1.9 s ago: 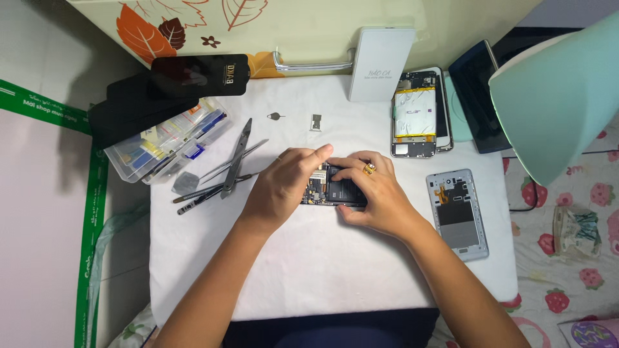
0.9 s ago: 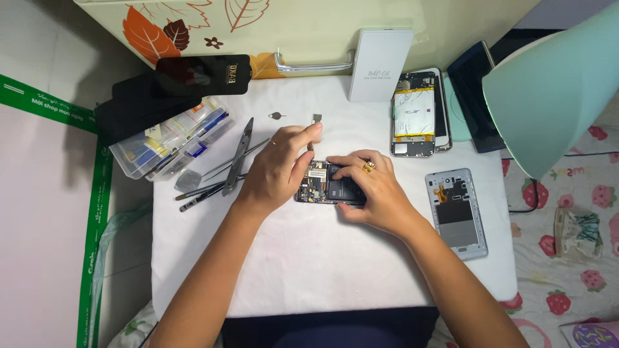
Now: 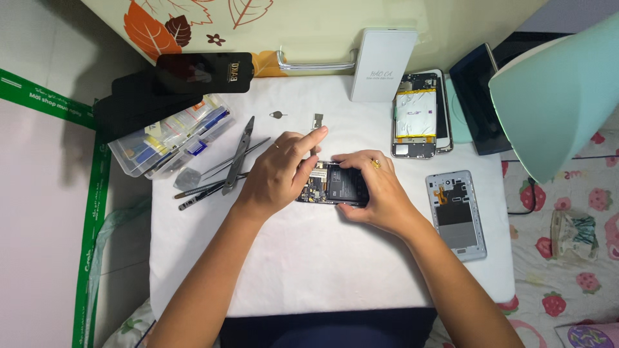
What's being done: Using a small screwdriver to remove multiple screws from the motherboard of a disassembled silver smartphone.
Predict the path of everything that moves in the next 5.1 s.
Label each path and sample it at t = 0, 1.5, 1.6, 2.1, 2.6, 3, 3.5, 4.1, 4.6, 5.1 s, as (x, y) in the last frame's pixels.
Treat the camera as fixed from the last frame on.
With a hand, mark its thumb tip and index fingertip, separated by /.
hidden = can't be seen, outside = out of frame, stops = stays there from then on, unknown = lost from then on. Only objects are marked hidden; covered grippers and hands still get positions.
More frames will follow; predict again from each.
small gold screwdriver: (313, 150) (250, 146) (238, 144) (235, 143) (258, 149) (266, 148) (289, 172) (303, 172) (296, 175) (289, 177)
left hand: (317, 157)/(326, 128) (266, 143)/(260, 135) (251, 139)/(247, 131) (252, 143)/(247, 136) (280, 151)/(272, 136) (280, 154)/(272, 136) (299, 181)/(289, 156) (306, 180)/(309, 161) (315, 182)/(313, 169) (303, 181)/(300, 156)
right hand: (338, 207)/(340, 168) (311, 194)/(321, 148) (287, 205)/(297, 157) (271, 267)/(256, 225) (267, 320)/(254, 314) (334, 209)/(330, 155) (331, 204)/(334, 158) stops

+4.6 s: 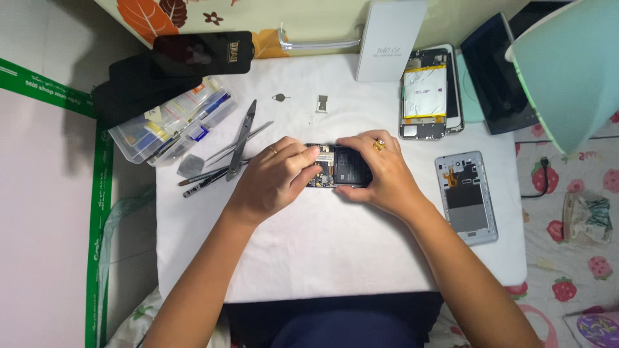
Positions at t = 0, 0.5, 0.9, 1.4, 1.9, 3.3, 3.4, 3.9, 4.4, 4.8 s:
small gold screwdriver: (293, 148) (283, 155) (274, 142) (271, 140) (263, 127) (241, 172) (241, 181) stops
left hand: (320, 167)/(318, 153) (308, 166)/(304, 140) (307, 164)/(301, 138) (305, 166)/(299, 136) (288, 140)/(277, 114) (302, 192)/(290, 181) (306, 189)/(294, 182) (302, 187)/(296, 187) (303, 179)/(295, 176) (301, 171)/(295, 170)
right hand: (338, 190)/(339, 142) (338, 190)/(338, 144) (337, 189)/(338, 143) (337, 188)/(339, 143) (337, 188)/(338, 143) (338, 188)/(338, 144) (338, 188)/(338, 144) (337, 188)/(338, 144) (334, 186)/(342, 157) (336, 185)/(344, 158)

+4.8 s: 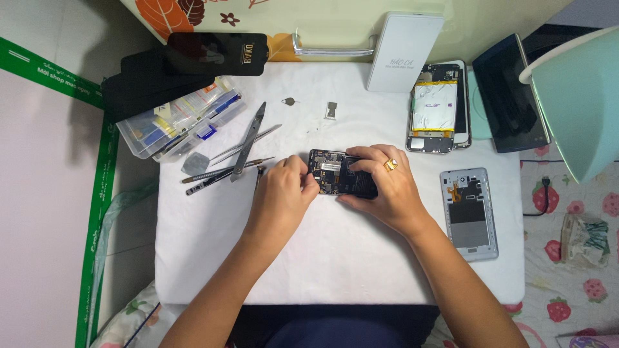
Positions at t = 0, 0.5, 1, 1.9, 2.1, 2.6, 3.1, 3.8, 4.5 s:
opened smartphone with black battery and exposed motherboard: (349, 174) (348, 174) (349, 175) (362, 171) (360, 170) (352, 176) (352, 176) (354, 175) (354, 170)
flat metal pry tool: (249, 142) (249, 142) (249, 142) (249, 142) (249, 142) (249, 142) (249, 142) (248, 131) (268, 176)
left hand: (306, 176)/(301, 175) (314, 168)/(303, 166) (310, 169)/(305, 167) (328, 191)/(329, 162) (328, 191)/(327, 162) (311, 180)/(316, 181) (311, 185)/(312, 184) (235, 142)/(229, 148) (287, 173)/(280, 168)
right hand: (341, 193)/(352, 167) (338, 195)/(349, 169) (339, 193)/(350, 169) (351, 196)/(373, 163) (351, 195)/(370, 163) (352, 179)/(359, 161) (356, 197)/(366, 179) (355, 189)/(363, 174) (355, 179)/(362, 168)

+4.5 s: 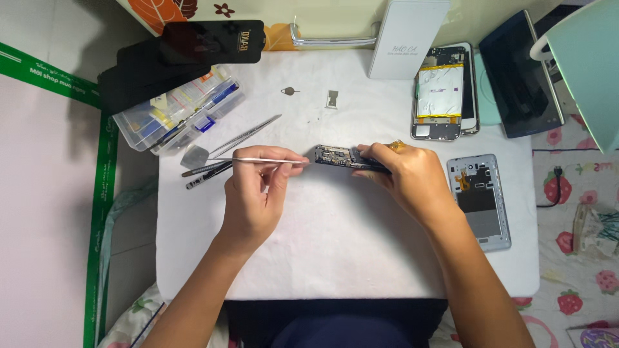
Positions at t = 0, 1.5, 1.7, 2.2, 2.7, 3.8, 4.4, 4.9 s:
opened smartphone with black battery and exposed motherboard: (357, 159) (357, 168) (358, 163) (358, 160) (358, 163) (353, 174) stops
flat metal pry tool: (265, 160) (268, 193) (270, 190) (269, 182) (273, 196) (226, 145) stops
left hand: (286, 161)/(280, 157) (300, 183)/(286, 184) (301, 178)/(287, 181) (300, 168)/(287, 170) (305, 175)/(297, 178) (301, 183)/(297, 173) (312, 184)/(307, 183) (307, 179)/(304, 175)
right hand: (358, 169)/(365, 157) (358, 182)/(362, 168) (358, 175)/(365, 161) (356, 170)/(365, 157) (357, 175)/(366, 162) (357, 194)/(365, 178) (358, 195)/(363, 182) (353, 193)/(369, 177)

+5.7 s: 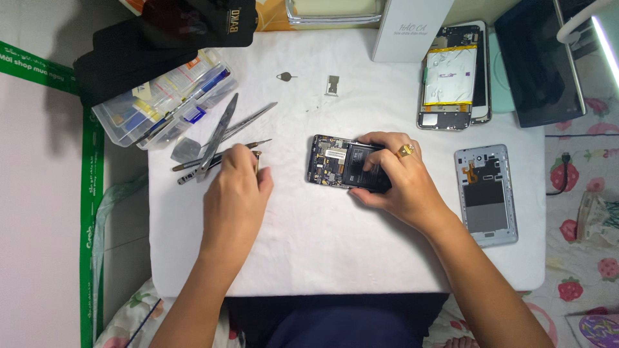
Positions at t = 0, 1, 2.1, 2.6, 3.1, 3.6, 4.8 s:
small gold screwdriver: (255, 166) (297, 136) (314, 148) (309, 139) (291, 127) (302, 136) (306, 137)
left hand: (264, 172)/(251, 167) (307, 145)/(294, 118) (317, 152)/(317, 129) (317, 148)/(309, 115) (299, 136)/(270, 92) (309, 148)/(301, 116) (311, 146)/(304, 114)

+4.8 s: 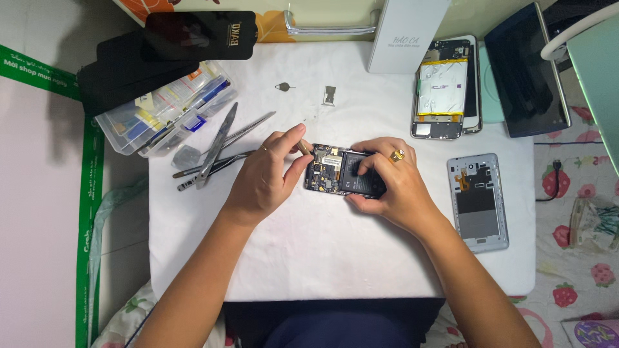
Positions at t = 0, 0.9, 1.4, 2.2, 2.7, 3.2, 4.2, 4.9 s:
small gold screwdriver: (305, 147) (294, 153) (301, 157) (299, 155) (300, 157) (292, 151) (274, 143) (283, 142)
left hand: (309, 154)/(302, 124) (299, 154)/(297, 136) (303, 158)/(303, 138) (305, 157)/(304, 134) (304, 158)/(306, 135) (302, 154)/(291, 129) (280, 149)/(281, 113) (305, 167)/(308, 156)
right hand: (346, 194)/(363, 173) (314, 154)/(327, 153) (312, 156)/(329, 154) (314, 157)/(333, 156) (314, 151)/(323, 154) (312, 155)/(330, 156) (340, 203)/(349, 142) (337, 199)/(352, 148)

